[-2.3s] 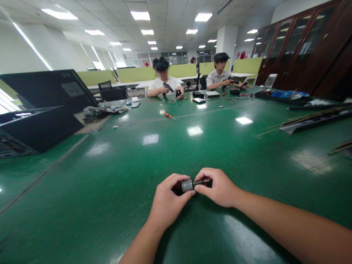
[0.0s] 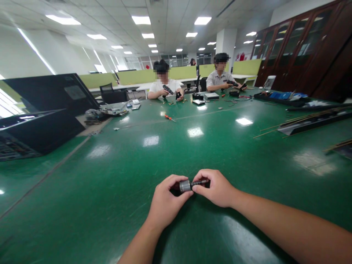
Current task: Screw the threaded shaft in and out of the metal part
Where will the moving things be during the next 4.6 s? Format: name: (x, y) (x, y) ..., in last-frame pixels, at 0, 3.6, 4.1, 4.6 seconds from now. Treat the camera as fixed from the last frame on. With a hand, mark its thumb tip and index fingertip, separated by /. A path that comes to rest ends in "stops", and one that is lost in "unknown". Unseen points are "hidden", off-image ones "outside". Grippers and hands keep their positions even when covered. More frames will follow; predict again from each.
right hand: (195, 188)/(194, 187) (201, 241)/(184, 229) (201, 241)/(185, 229) (200, 174)/(194, 172)

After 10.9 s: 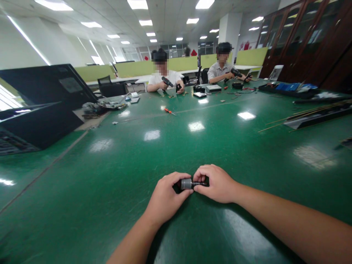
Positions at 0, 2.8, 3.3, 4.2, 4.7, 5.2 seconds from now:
right hand: (197, 188)/(196, 184) (200, 253)/(182, 239) (200, 255)/(182, 240) (192, 194)/(186, 181) (192, 188)/(191, 189) (192, 189)/(191, 189)

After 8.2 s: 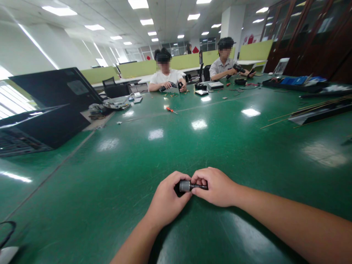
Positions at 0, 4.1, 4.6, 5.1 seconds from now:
black and silver metal part with threaded shaft: (188, 186) hidden hidden (125, 211)
right hand: (194, 191)/(194, 188) (199, 241)/(182, 232) (199, 241)/(181, 231) (196, 187)/(188, 173)

